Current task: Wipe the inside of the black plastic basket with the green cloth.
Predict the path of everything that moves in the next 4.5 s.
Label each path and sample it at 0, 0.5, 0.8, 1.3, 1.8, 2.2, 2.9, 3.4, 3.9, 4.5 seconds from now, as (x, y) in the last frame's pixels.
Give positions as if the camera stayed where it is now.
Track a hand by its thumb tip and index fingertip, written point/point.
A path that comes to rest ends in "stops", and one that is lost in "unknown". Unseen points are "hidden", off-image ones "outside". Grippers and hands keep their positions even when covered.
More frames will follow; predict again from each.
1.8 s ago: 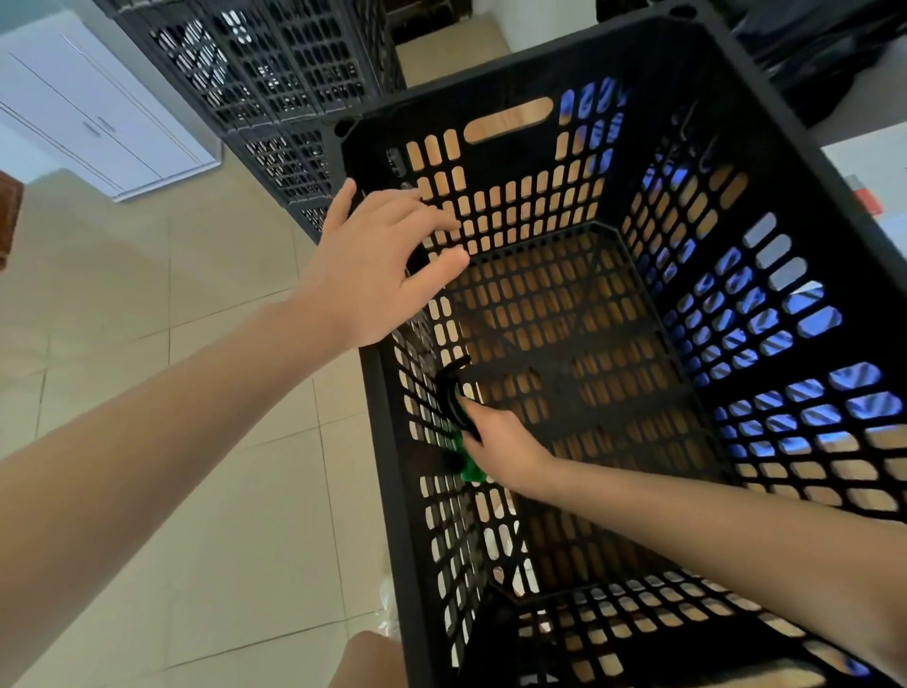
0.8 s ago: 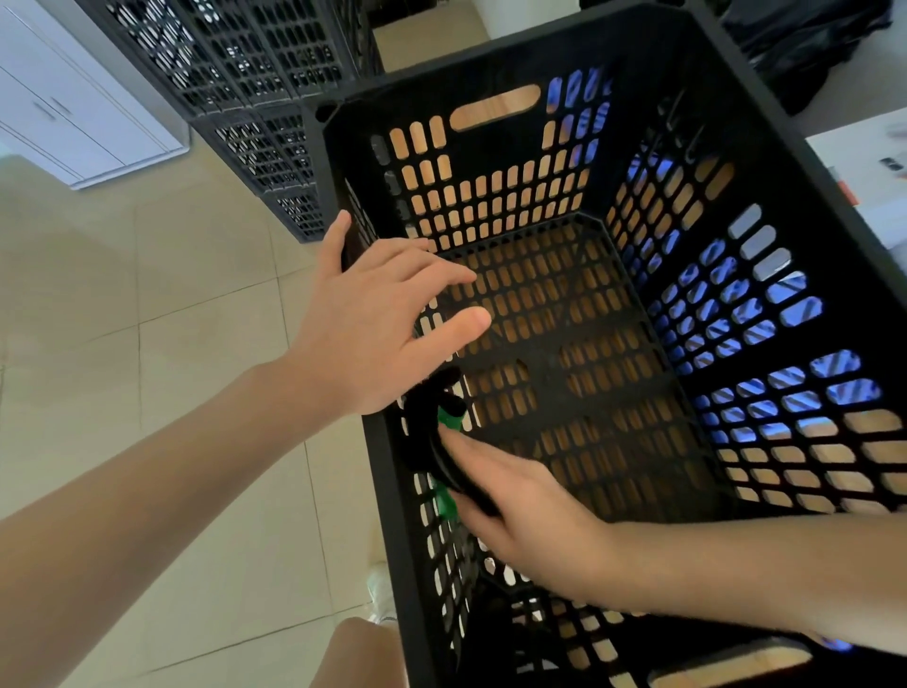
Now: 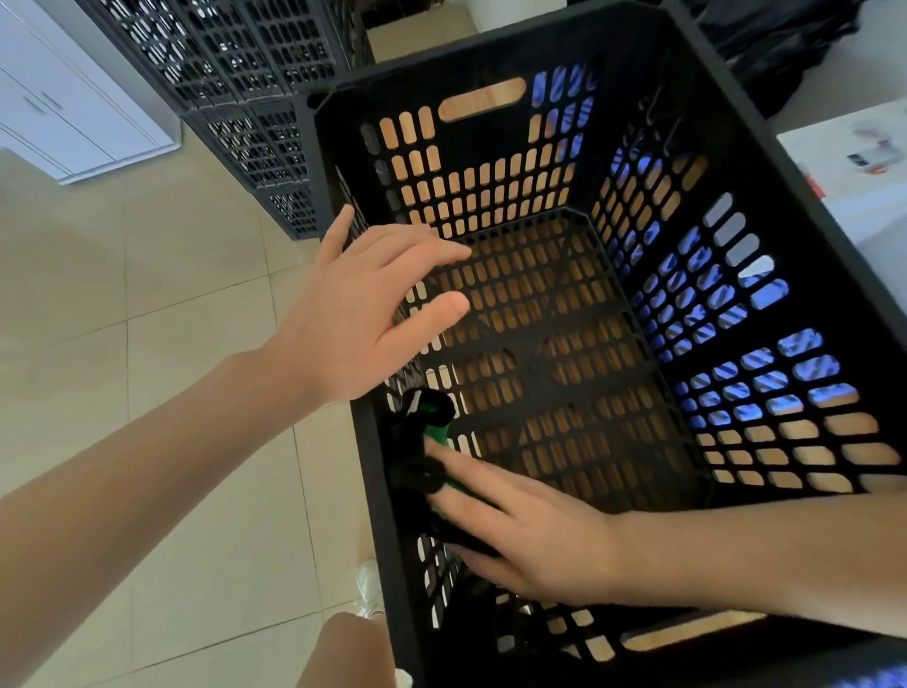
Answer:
green cloth with black trim: (431, 457) (453, 444) (448, 479) (450, 490) (444, 541) (462, 510) (461, 553) (468, 624) (470, 545) (461, 500)
left hand: (458, 282)/(466, 253) (463, 286)/(465, 258) (461, 284)/(467, 257) (448, 297)/(458, 264) (446, 297)/(459, 261) (446, 297)/(457, 258) (445, 296)/(456, 256) (441, 296)/(453, 255) (441, 298)/(452, 259) (449, 304)/(459, 276)
right hand: (452, 537)/(415, 469) (500, 474)/(443, 441) (465, 506)/(419, 441) (498, 516)/(434, 475) (468, 570)/(409, 542) (491, 524)/(441, 527) (478, 564)/(442, 573) (483, 644)/(461, 658) (499, 562)/(463, 567) (493, 512)/(449, 508)

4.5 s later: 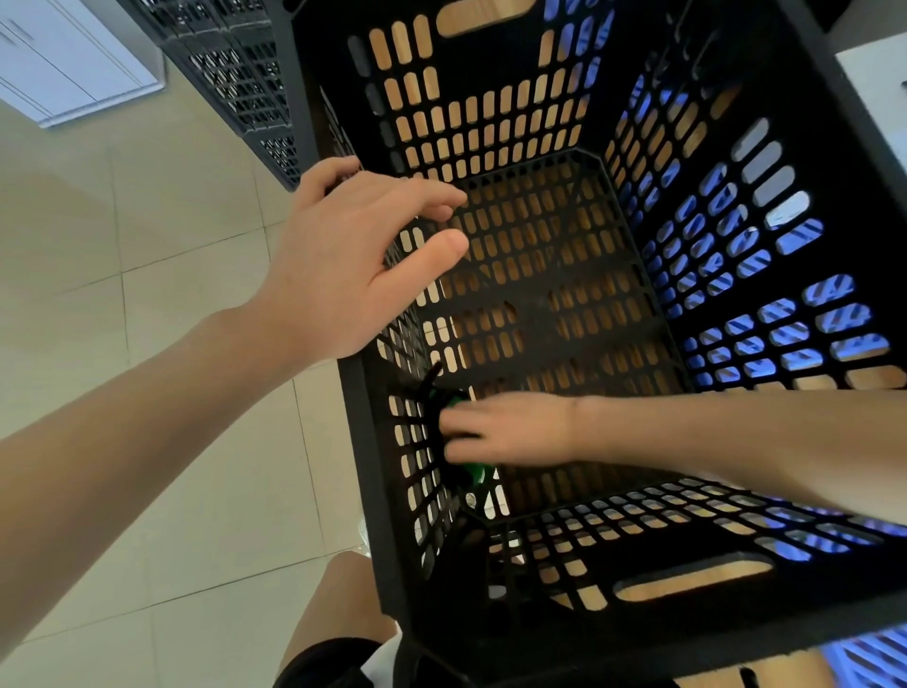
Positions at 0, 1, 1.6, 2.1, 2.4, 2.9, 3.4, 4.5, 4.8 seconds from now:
green cloth with black trim: (462, 440) (508, 296) (535, 188) (541, 178) (527, 174) (469, 196) (418, 215) (560, 188) (552, 180)
left hand: (453, 217)/(464, 194) (454, 149)/(498, 131) (462, 46)/(498, 28) (521, 26)/(563, 30) (542, 20)/(582, 34) (535, 25)/(567, 30) (537, 26)/(572, 31) (538, 30)/(574, 27) (540, 25)/(577, 25)
right hand: (494, 452)/(450, 446) (514, 284)/(510, 229) (546, 171)/(557, 142) (506, 215)/(525, 180) (517, 189)/(540, 154) (460, 219)/(479, 193) (431, 236)/(423, 204) (569, 206)/(580, 180) (533, 191)/(561, 169)

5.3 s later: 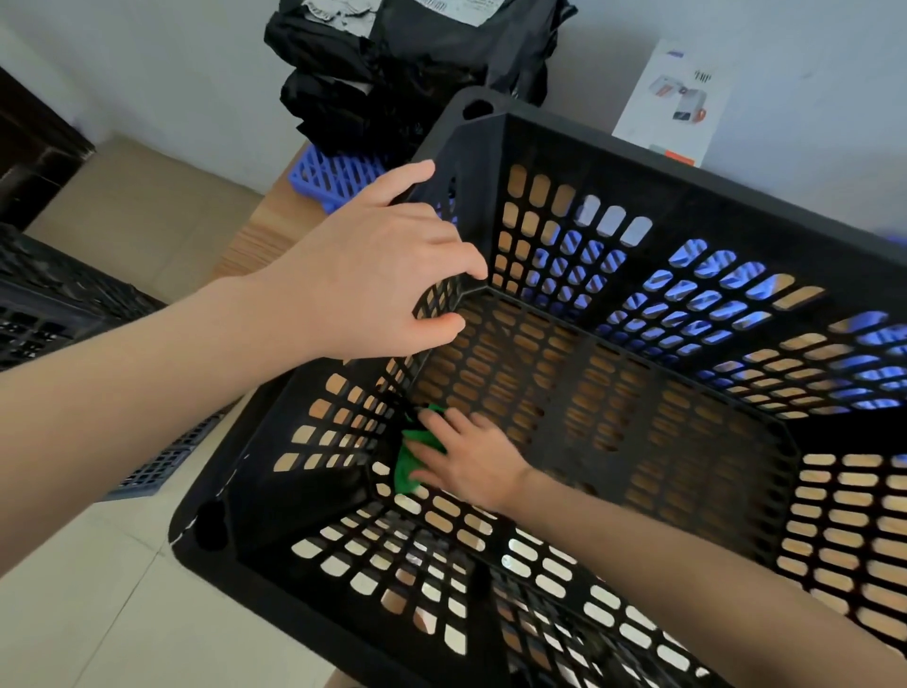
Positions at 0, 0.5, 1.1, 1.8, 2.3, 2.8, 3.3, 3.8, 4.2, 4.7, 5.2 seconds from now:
green cloth with black trim: (417, 455) (477, 366) (499, 349) (528, 343) (477, 522) (526, 415) (603, 350) (520, 505) (585, 418) (579, 416) (568, 588)
left hand: (467, 305)/(477, 268) (469, 306)/(478, 265) (467, 306)/(473, 264) (463, 313)/(473, 266) (462, 322)/(480, 263) (579, 274)/(643, 179) (580, 315)/(648, 220) (589, 327)/(653, 227) (578, 323)/(653, 227) (583, 327)/(656, 233) (591, 337)/(651, 237)
right hand: (420, 473)/(411, 441) (476, 388)/(474, 353) (521, 374)/(499, 340) (545, 364)/(529, 340) (498, 548)/(470, 530) (534, 447)/(521, 418) (602, 370)/(598, 353) (538, 524)/(516, 503) (586, 453)/(581, 426) (594, 429)/(579, 420) (584, 615)/(569, 607)

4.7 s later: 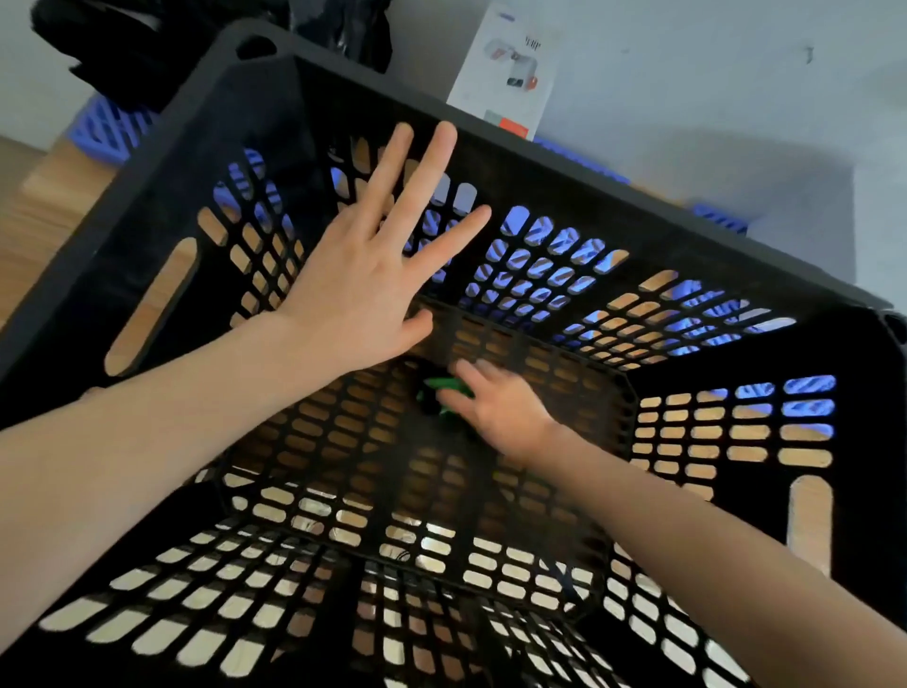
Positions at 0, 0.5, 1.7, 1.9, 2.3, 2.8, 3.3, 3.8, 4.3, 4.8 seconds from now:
green cloth with black trim: (445, 392) (445, 562) (495, 493) (497, 546) (550, 411) (591, 385) (532, 527) (584, 449) (612, 391) (566, 573)
left hand: (425, 302)/(479, 200) (434, 311)/(476, 205) (441, 314)/(482, 211) (440, 315)/(479, 210) (440, 314)/(482, 211) (442, 316)/(482, 212) (442, 319)/(481, 211) (439, 316)/(477, 214) (436, 316)/(476, 214) (423, 313)/(475, 205)
right hand: (460, 403)/(445, 395) (461, 584)/(446, 580) (521, 543)/(490, 510) (534, 575)/(497, 554) (558, 450)/(546, 411) (605, 429)/(588, 384) (544, 572)/(523, 532) (595, 489)/(591, 438) (625, 444)/(614, 386) (585, 618)/(561, 600)

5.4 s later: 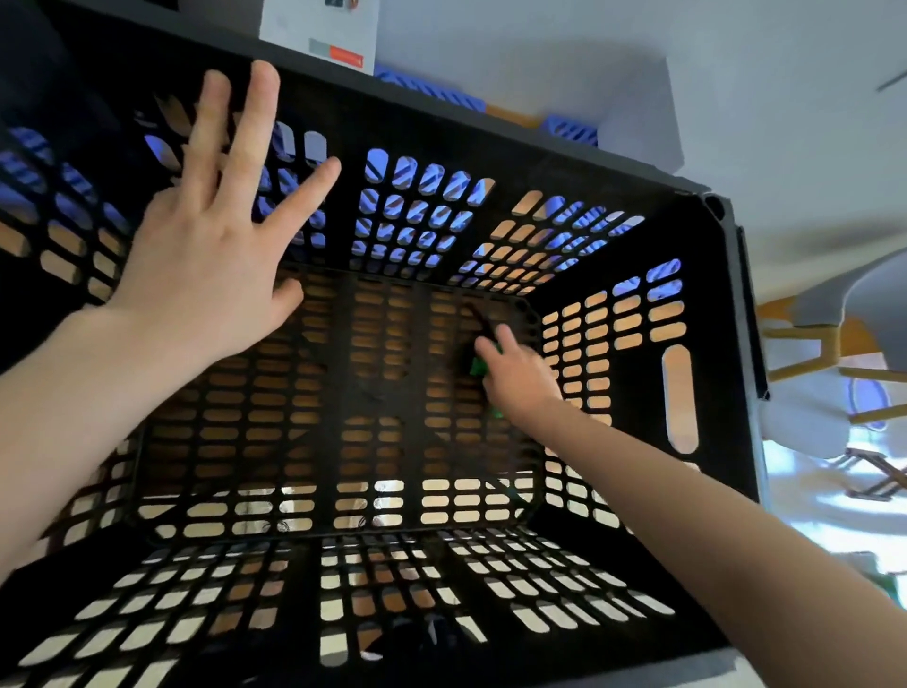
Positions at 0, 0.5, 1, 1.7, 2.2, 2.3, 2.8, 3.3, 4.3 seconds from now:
green cloth with black trim: (483, 369) (440, 370) (408, 492) (452, 296) outside outside hidden hidden outside
left hand: (289, 274)/(317, 150) (285, 273)/(325, 153) (289, 275)/(323, 155) (334, 212)/(339, 206) (249, 74)/outside (175, 29)/outside unknown
right hand: (491, 375)/(479, 341) (452, 372)/(433, 343) (412, 495)/(382, 478) (481, 229)/(482, 127) (305, 18)/outside outside unknown

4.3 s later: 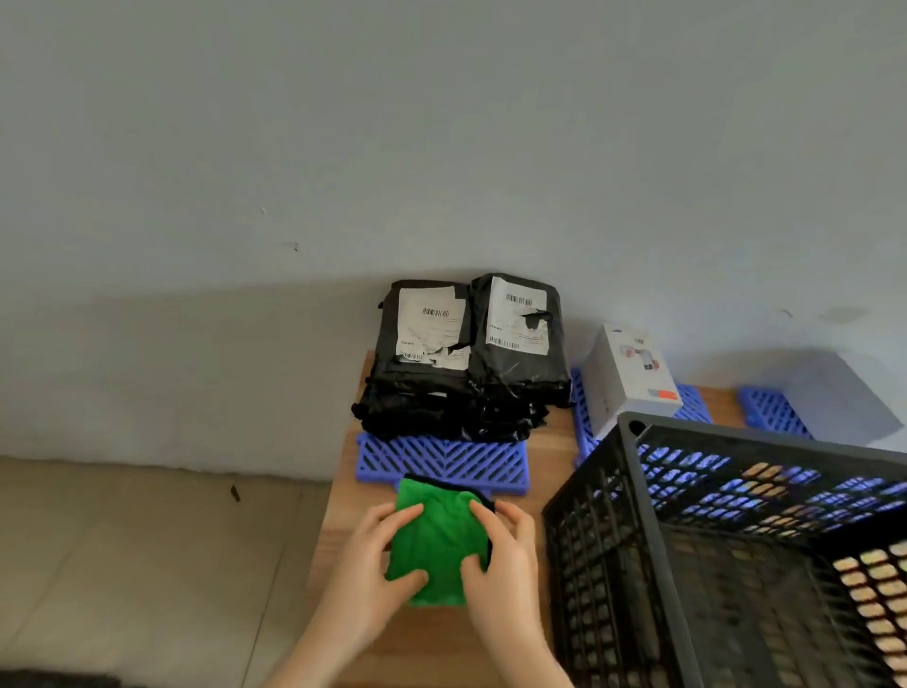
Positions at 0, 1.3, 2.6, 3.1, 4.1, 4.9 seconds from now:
black plastic basket: (751, 575) (751, 575) (751, 575) (751, 575) (770, 617) outside
green cloth with black trim: (439, 539) (421, 568) (424, 578) stops
left hand: (422, 577)/(427, 508) (410, 608)/(412, 566) (852, 632)/(803, 538) (846, 564)/(779, 486) outside outside
right hand: (473, 549)/(470, 496) (427, 604)/(438, 555) outside (906, 497)/(875, 444) (853, 500)/(837, 463) outside

